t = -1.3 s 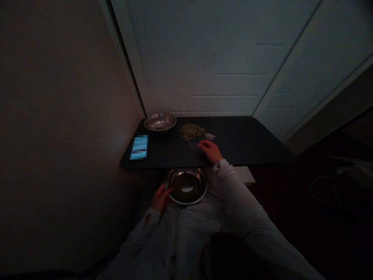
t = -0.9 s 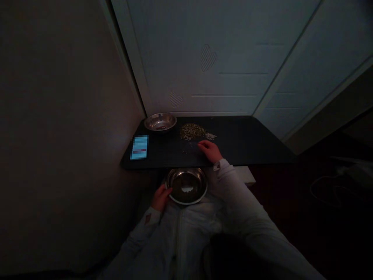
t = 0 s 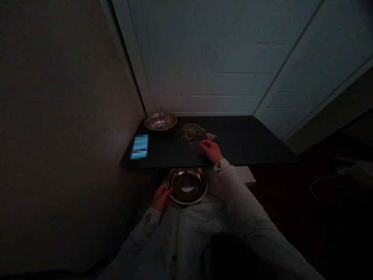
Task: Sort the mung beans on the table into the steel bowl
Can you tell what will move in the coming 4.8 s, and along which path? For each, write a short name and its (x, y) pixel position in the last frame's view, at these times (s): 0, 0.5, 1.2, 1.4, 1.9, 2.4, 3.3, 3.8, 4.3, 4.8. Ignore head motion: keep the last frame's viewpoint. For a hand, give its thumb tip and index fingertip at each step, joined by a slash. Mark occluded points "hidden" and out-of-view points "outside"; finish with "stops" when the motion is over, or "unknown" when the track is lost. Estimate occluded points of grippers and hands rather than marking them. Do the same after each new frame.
clear plastic scraper: (194, 145) (195, 145) (192, 146) (192, 146) (191, 146) (190, 150) (187, 150) (185, 152) (184, 153) (187, 151)
right hand: (200, 145)/(199, 146) (202, 144)/(201, 145) (197, 147)/(197, 147) (197, 147)/(197, 147) (198, 147)/(197, 147) (196, 149)/(195, 150) (193, 149)/(193, 149) (191, 151)/(191, 151) (191, 152)/(190, 151) (193, 149)/(192, 148)

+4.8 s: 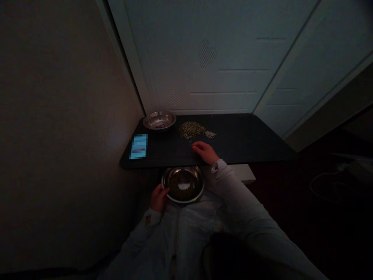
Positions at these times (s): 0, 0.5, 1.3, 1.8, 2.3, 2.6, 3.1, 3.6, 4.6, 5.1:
clear plastic scraper: (186, 149) (179, 151) (182, 155) (187, 153) (194, 149) (193, 154) (187, 157) (187, 155) (193, 150) (187, 155)
right hand: (193, 148)/(192, 147) (186, 149)/(183, 148) (191, 156)/(184, 156) (196, 154)/(192, 154) (201, 152)/(198, 148) (201, 157)/(197, 154) (195, 159)/(190, 155) (194, 157)/(190, 153) (202, 151)/(197, 147) (195, 156)/(190, 152)

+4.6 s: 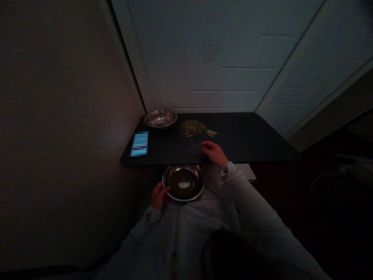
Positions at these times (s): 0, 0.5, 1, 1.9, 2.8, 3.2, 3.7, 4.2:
clear plastic scraper: (195, 149) (188, 153) (201, 140) stops
right hand: (203, 150)/(199, 146) (197, 154)/(192, 151) (209, 143)/(207, 138) (208, 140)/(206, 137) (207, 142)/(204, 138) (209, 141)/(206, 139) (211, 139)/(208, 138) (208, 142)/(205, 139)

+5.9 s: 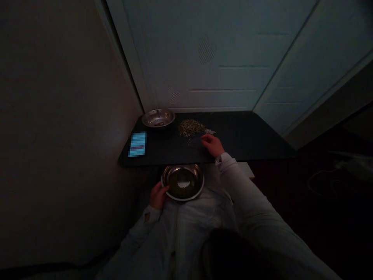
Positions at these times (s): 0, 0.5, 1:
clear plastic scraper: (195, 141) (193, 145) (191, 147)

